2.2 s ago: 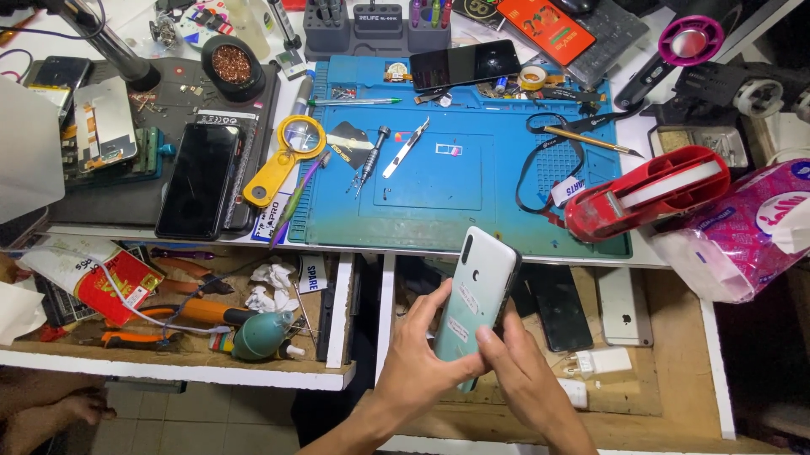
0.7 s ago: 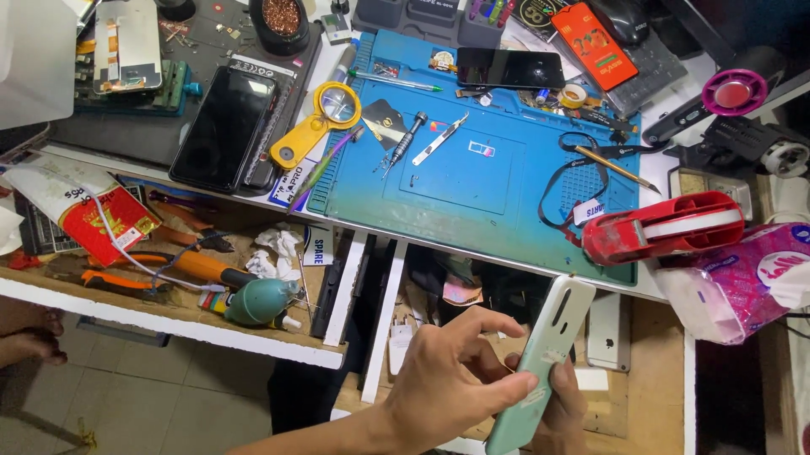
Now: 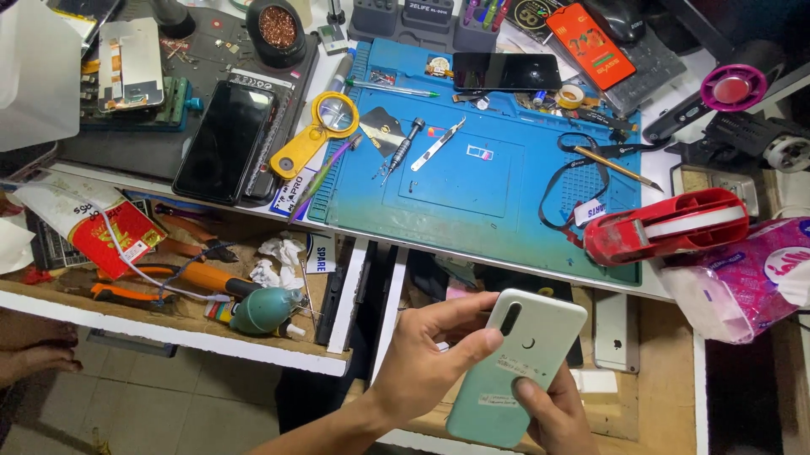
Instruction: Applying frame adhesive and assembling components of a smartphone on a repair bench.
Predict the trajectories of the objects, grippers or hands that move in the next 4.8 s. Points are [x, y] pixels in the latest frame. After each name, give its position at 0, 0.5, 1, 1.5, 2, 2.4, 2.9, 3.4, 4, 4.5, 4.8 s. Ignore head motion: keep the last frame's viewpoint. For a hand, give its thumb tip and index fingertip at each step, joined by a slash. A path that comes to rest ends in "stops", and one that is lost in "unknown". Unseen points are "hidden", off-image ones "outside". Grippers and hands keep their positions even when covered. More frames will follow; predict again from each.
mint green smartphone with loose screen: [516, 368] [511, 374] [522, 366] [559, 357] [590, 352] [573, 342] [490, 326] [494, 320] [534, 337] stops
left hand: [498, 335]/[505, 294] [487, 319]/[509, 303] [502, 329]/[513, 297] [515, 346]/[521, 320] [523, 373]/[539, 354] [512, 355]/[511, 289] [467, 308]/[478, 293] [469, 305]/[478, 284] [498, 341]/[492, 295] [492, 342]/[497, 304] [492, 341]/[497, 305]
right hand: [521, 377]/[520, 338] [512, 385]/[513, 351] [524, 379]/[531, 339] [550, 374]/[566, 332] [587, 373]/[591, 331] [578, 359]/[582, 314] [501, 342]/[490, 308] [516, 330]/[488, 310] [561, 350]/[527, 314] stops

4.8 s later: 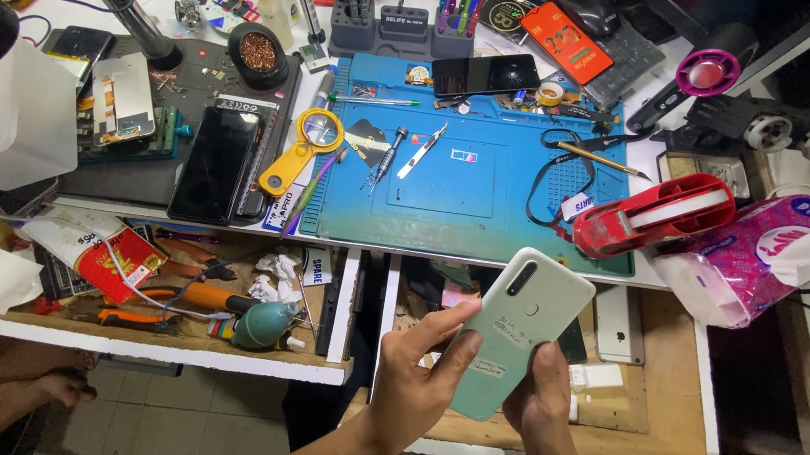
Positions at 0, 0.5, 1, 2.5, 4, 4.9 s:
mint green smartphone with loose screen: [519, 332] [520, 334] [525, 338] [508, 292] [517, 346] [521, 332]
left hand: [476, 340]/[478, 304] [475, 342]/[477, 301] [488, 353]/[466, 292] [489, 343]/[500, 293] [463, 347]/[441, 293] [547, 368]/[503, 276]
right hand: [547, 344]/[519, 310] [549, 346]/[521, 311] [559, 343]/[514, 312] [495, 318]/[526, 270] [509, 347]/[487, 313] outside/[447, 448]

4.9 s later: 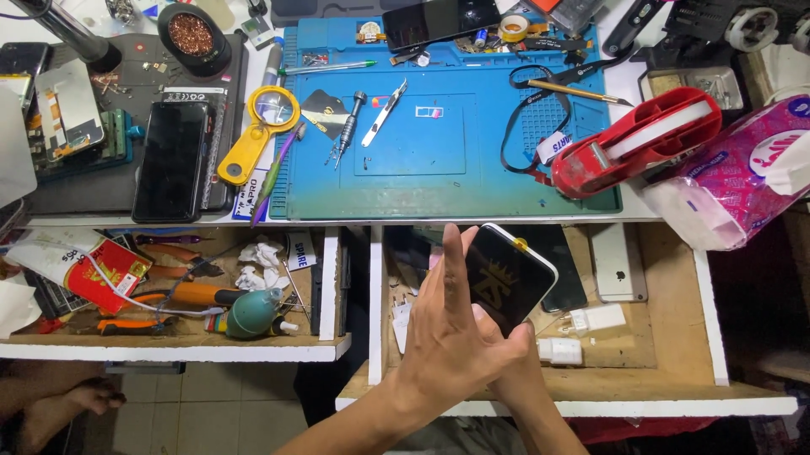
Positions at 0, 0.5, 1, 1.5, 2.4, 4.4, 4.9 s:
mint green smartphone with loose screen: [505, 288] [506, 288] [502, 289] [483, 376] [472, 366] [460, 393] [460, 390]
left hand: [518, 321]/[443, 233] [518, 321]/[446, 236] [521, 326]/[437, 234] [451, 346]/[448, 321] [440, 321]/[442, 308] [414, 368]/[433, 347] [427, 352]/[440, 340]

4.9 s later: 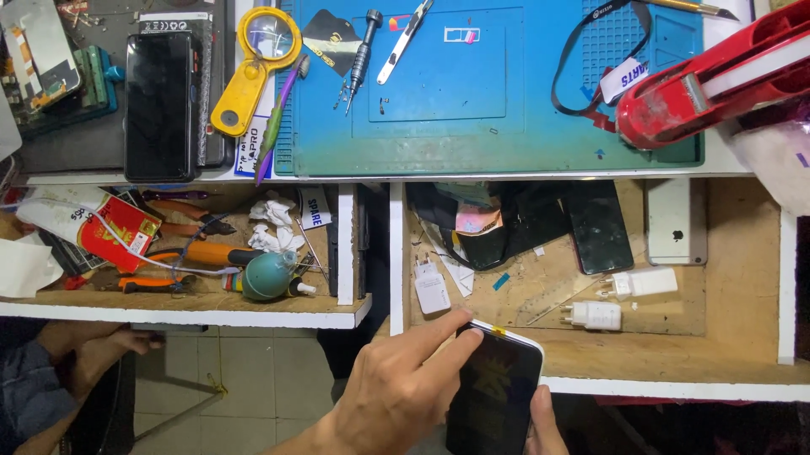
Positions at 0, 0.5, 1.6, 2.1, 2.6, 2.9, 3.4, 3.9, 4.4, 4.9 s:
mint green smartphone with loose screen: [495, 394] [494, 396] [500, 396] [498, 398] [507, 384] [532, 322] [526, 301] [526, 301] [516, 307] [514, 312]
left hand: [456, 345]/[472, 333] [453, 326]/[466, 325] [455, 339]/[471, 331] [455, 334]/[466, 333] [451, 332]/[466, 299] [479, 288]/[501, 242] [482, 266]/[500, 218] [482, 277]/[495, 217] [473, 271]/[488, 220] [472, 278]/[488, 232]

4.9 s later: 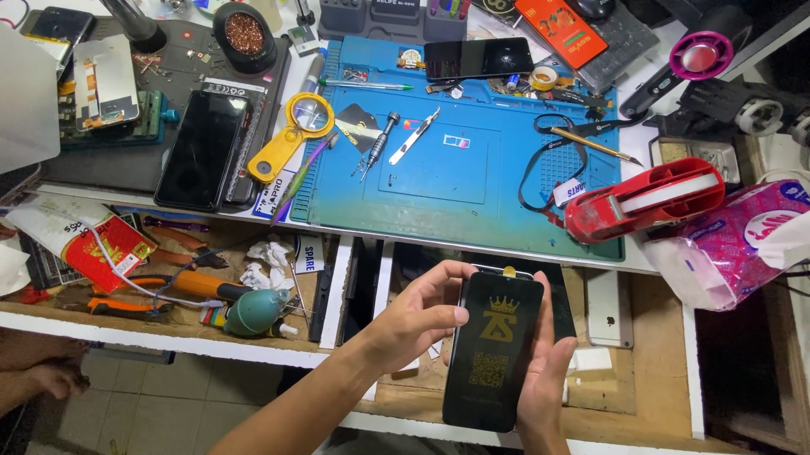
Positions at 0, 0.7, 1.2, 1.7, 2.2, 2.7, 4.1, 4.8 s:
mint green smartphone with loose screen: [494, 349] [502, 349] [550, 347] [544, 353] [541, 354] [563, 359] [477, 334] [456, 316]
left hand: [465, 315]/[476, 284] [462, 308]/[485, 279] [487, 331]/[484, 351] [505, 329]/[465, 353] [505, 326]/[469, 354] [481, 317]/[474, 349] [465, 316]/[479, 306] [442, 308]/[457, 288]
right hand: [573, 337]/[540, 274] [570, 336]/[519, 318] [581, 344]/[542, 295] [603, 355]/[580, 336] [606, 358]/[571, 312] [626, 363]/[605, 317] [517, 312]/[484, 283] [497, 349]/[494, 299]

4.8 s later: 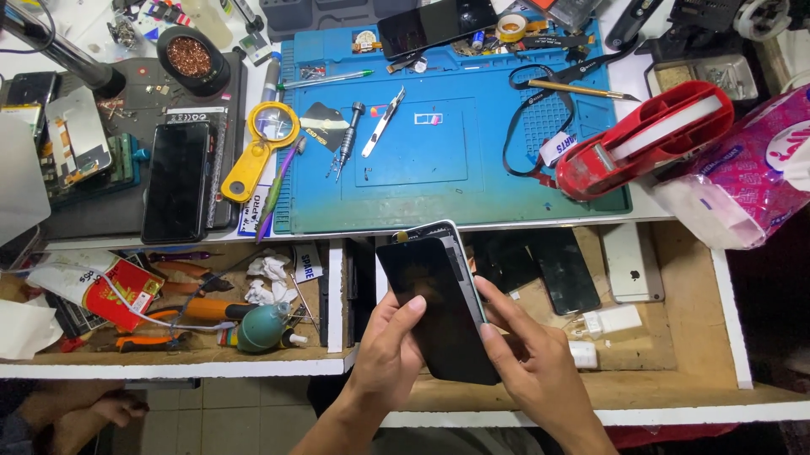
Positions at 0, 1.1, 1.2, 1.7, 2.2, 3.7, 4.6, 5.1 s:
mint green smartphone with loose screen: [439, 305] [438, 300] [433, 297] [440, 295] [453, 301] [490, 357] stops
left hand: [421, 300]/[439, 275] [418, 291]/[435, 271] [413, 287]/[434, 270] [422, 286]/[427, 283] [434, 293]/[451, 274] [469, 326]/[493, 308] stops
right hand: [485, 333]/[478, 280] [487, 326]/[484, 268] [497, 324]/[486, 276] [494, 318]/[492, 342] [499, 325]/[530, 349] [537, 349]/[487, 244] stops

